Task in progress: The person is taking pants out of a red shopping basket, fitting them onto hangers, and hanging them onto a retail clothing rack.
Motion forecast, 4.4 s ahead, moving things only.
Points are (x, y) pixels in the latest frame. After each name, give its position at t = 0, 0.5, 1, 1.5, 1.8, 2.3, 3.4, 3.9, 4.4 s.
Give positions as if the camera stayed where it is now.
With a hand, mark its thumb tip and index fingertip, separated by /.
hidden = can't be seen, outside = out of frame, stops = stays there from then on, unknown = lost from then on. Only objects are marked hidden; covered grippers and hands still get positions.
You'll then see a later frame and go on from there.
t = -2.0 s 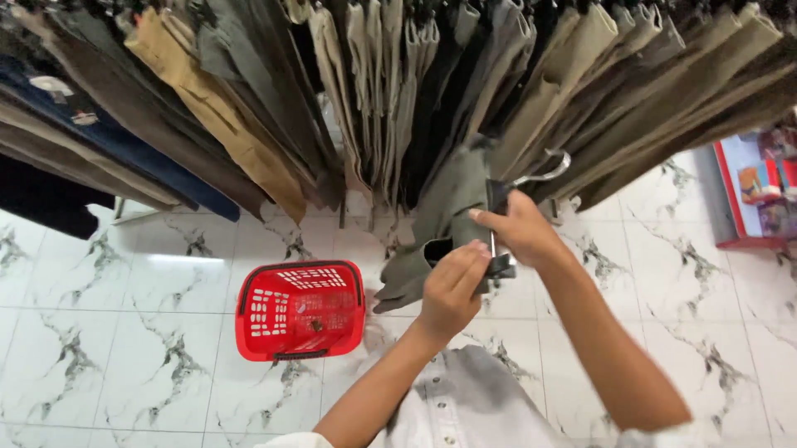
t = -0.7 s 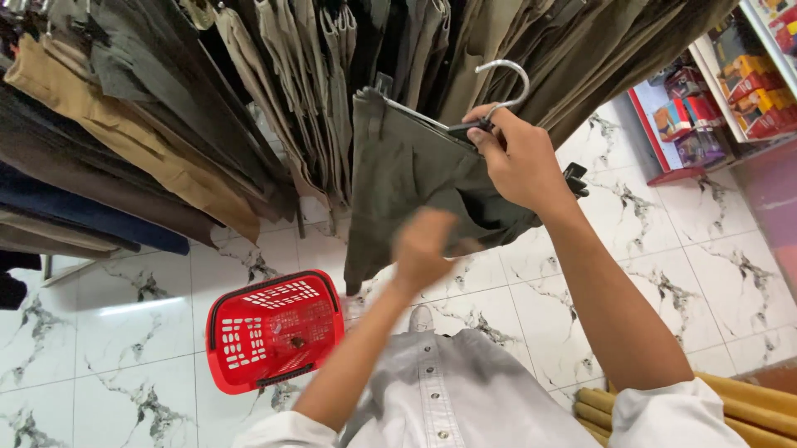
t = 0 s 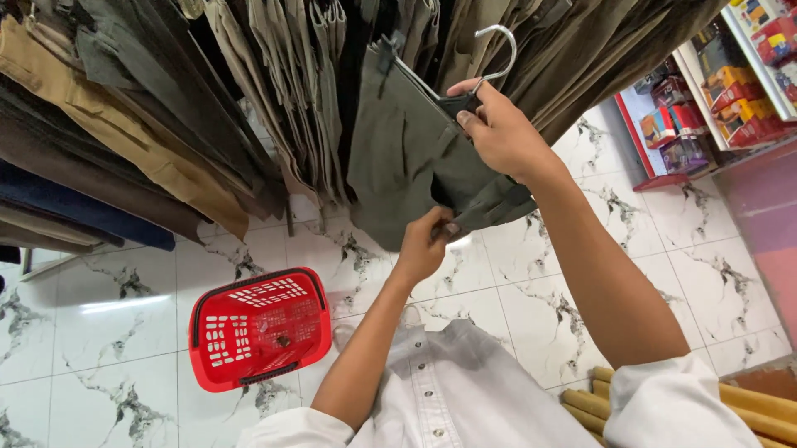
olive green pants on clip hanger: (417, 162) (429, 191) (455, 202) (445, 214) (434, 212) (412, 226) (465, 208) (444, 233) (418, 237)
left hand: (452, 225)/(453, 230) (470, 241)/(461, 234) (387, 218)/(389, 201) (367, 212)/(368, 209) (358, 241)/(352, 230) (360, 273)/(358, 266) (484, 219)/(445, 193) (399, 193)/(409, 195) (374, 191)/(384, 196)
right hand: (466, 111)/(450, 100) (463, 156)/(452, 144) (494, 157)/(493, 147) (495, 160)/(492, 146) (491, 178)/(479, 164) (423, 203)/(424, 198) (461, 187)/(450, 197) (543, 167)/(504, 184) (553, 169)/(529, 175)

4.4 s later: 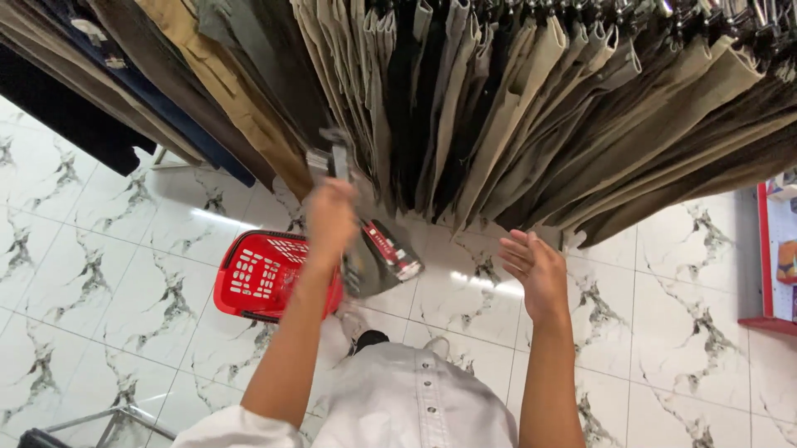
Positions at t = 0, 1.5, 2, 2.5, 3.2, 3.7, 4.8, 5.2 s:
olive green pants on clip hanger: (367, 243) (274, 179) (228, 30) (241, 0) outside outside (288, 35) (257, 13)
left hand: (341, 185)/(350, 193) (264, 129)/(273, 128) (231, 0)/(244, 0) outside outside outside (282, 70)/(272, 47) (259, 50)/(238, 47)
right hand: (532, 234)/(513, 232) (417, 164)/(411, 168) (288, 17)/(292, 11) outside outside (238, 14)/outside (303, 46)/(311, 47) (319, 64)/(330, 57)

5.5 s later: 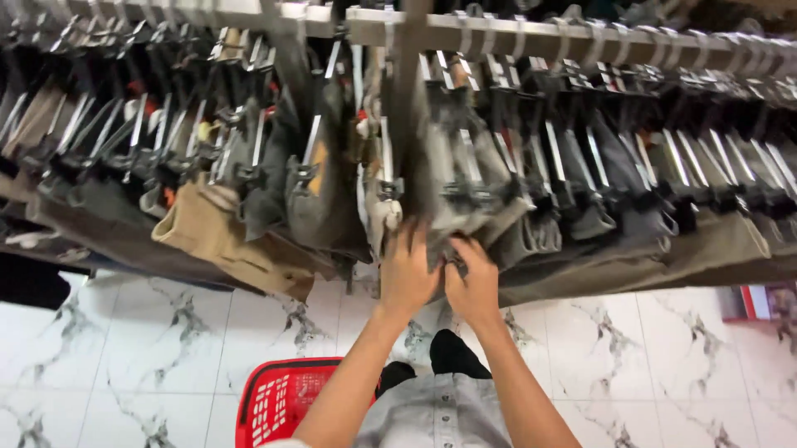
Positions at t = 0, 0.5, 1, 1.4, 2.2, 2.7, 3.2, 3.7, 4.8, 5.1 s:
light khaki pants on hanger: (442, 199) (419, 202) (419, 212) (429, 220) stops
stone gray pants on hanger: (479, 202) (480, 210) (496, 223) (516, 239) (450, 219) (492, 231) stops
gray pants on hanger: hidden (617, 225) (617, 225) (617, 225) (617, 225) (617, 225) (617, 225) (611, 222) (580, 224) (584, 232)
left hand: (442, 253)/(426, 217) (397, 234)/(403, 230) (411, 245)/(412, 235) (490, 270)/(485, 254) (431, 235)/(422, 258) (432, 261)/(439, 279) (479, 244)/(477, 266) (439, 242)/(440, 255) (463, 260)/(475, 251) (458, 255)/(463, 249)
right hand: (446, 259)/(447, 238) (444, 237)/(449, 226) (445, 245)/(444, 242) (482, 269)/(501, 233) (492, 239)/(502, 234) (506, 265)/(538, 248) (514, 245)/(530, 228) (528, 250)/(559, 237) (512, 239)/(532, 223) (538, 250)/(537, 259)

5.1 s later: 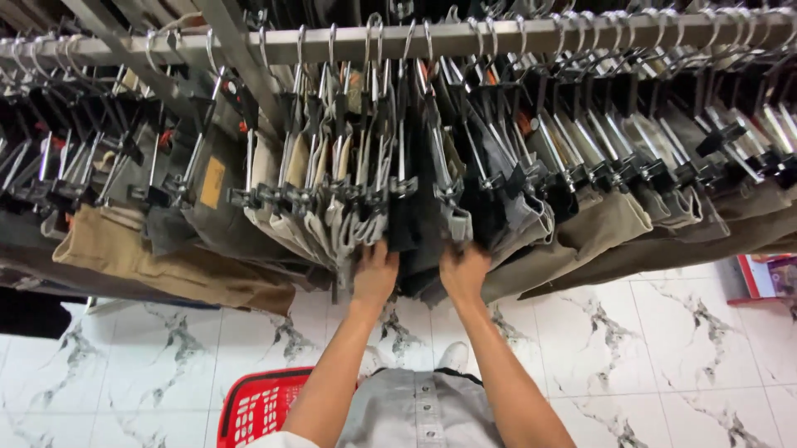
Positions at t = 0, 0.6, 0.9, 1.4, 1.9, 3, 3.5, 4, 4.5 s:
gray pants on hanger: (456, 221) (427, 224) hidden hidden hidden hidden hidden hidden hidden
blue-gray pants on hanger: (527, 221) (527, 221) (527, 221) (527, 221) (508, 186) (488, 166) (478, 167) (470, 167) (477, 190)
left hand: (388, 254)/(392, 249) (409, 264)/(399, 245) (447, 228)/(446, 179) (428, 197)/(424, 169) (433, 193)/(425, 174) (453, 194)/(438, 198) (455, 202)/(435, 200) (453, 204)/(430, 197) (444, 216)/(455, 167)
right hand: (451, 244)/(448, 252) (458, 253)/(474, 246) (462, 233)/(465, 207) (465, 232)/(463, 227) (498, 191)/(514, 154) (479, 188)/(499, 175) (477, 186)/(474, 179) (473, 180)/(473, 174) (436, 203)/(472, 158)

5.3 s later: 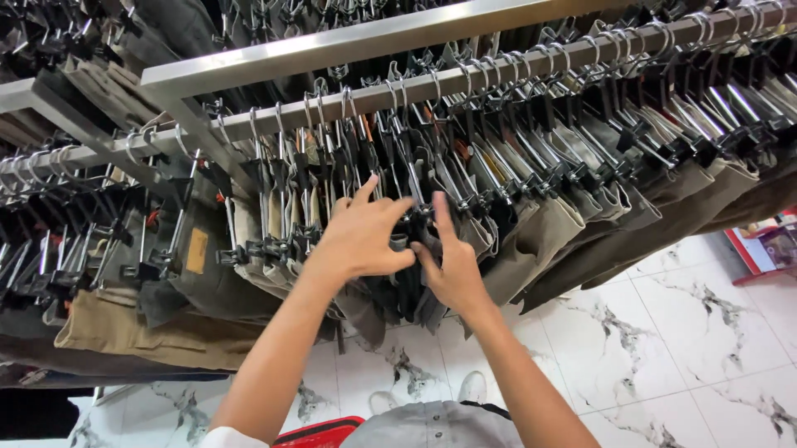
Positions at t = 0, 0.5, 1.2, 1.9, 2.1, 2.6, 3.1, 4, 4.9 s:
blue-gray pants on hanger: (426, 224) (416, 237) (422, 253) (431, 247) (448, 232) (425, 249) stops
gray-green pants on hanger: hidden (449, 242) (466, 240) (470, 246) (480, 236) (458, 248) (457, 240) (436, 243) (436, 246)
charcoal pants on hanger: hidden hidden hidden (490, 235) (490, 235) (490, 235) (490, 235) (478, 243) (473, 252)
left hand: (420, 258)/(410, 205) (439, 254)/(397, 218) (424, 232)/(397, 202) (412, 276)/(378, 270) (386, 277)/(371, 271) (418, 288)/(407, 292) (428, 264)/(416, 258) (442, 275)/(434, 272) (477, 284)/(470, 270)
right hand: (417, 245)/(437, 193) (414, 271)/(409, 257) (470, 255)/(462, 242) (437, 272)/(454, 282) (463, 270)/(470, 257) (438, 300)/(442, 296) (448, 266)/(450, 258) (488, 262)/(487, 259) (469, 292)/(467, 284)

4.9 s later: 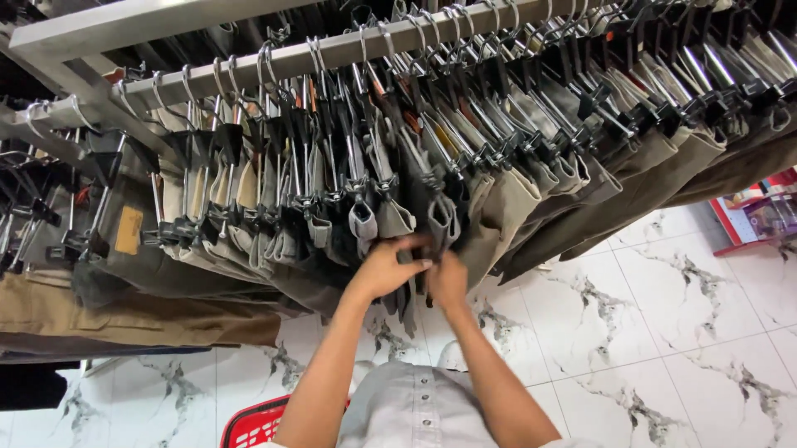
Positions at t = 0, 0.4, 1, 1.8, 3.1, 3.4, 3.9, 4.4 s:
charcoal pants on hanger: (442, 224) (429, 229) (424, 222) hidden hidden hidden hidden hidden
beige pants on hanger: (504, 205) (504, 205) (504, 205) (504, 205) (504, 205) (495, 208) (465, 206) (455, 215)
left hand: (433, 258)/(429, 243) (420, 258)/(405, 234) (404, 252)/(399, 272) (436, 205)/(440, 188) (443, 198)/(428, 202) (439, 199)/(430, 203) (432, 196)/(424, 202) (521, 234)/(534, 217)
right hand: (436, 265)/(434, 257) (437, 270)/(429, 271) (440, 234)/(446, 236) (435, 252)/(432, 259) (477, 224)/(500, 217) (478, 221)/(506, 219) (439, 229)/(441, 236) (460, 242)/(460, 246)

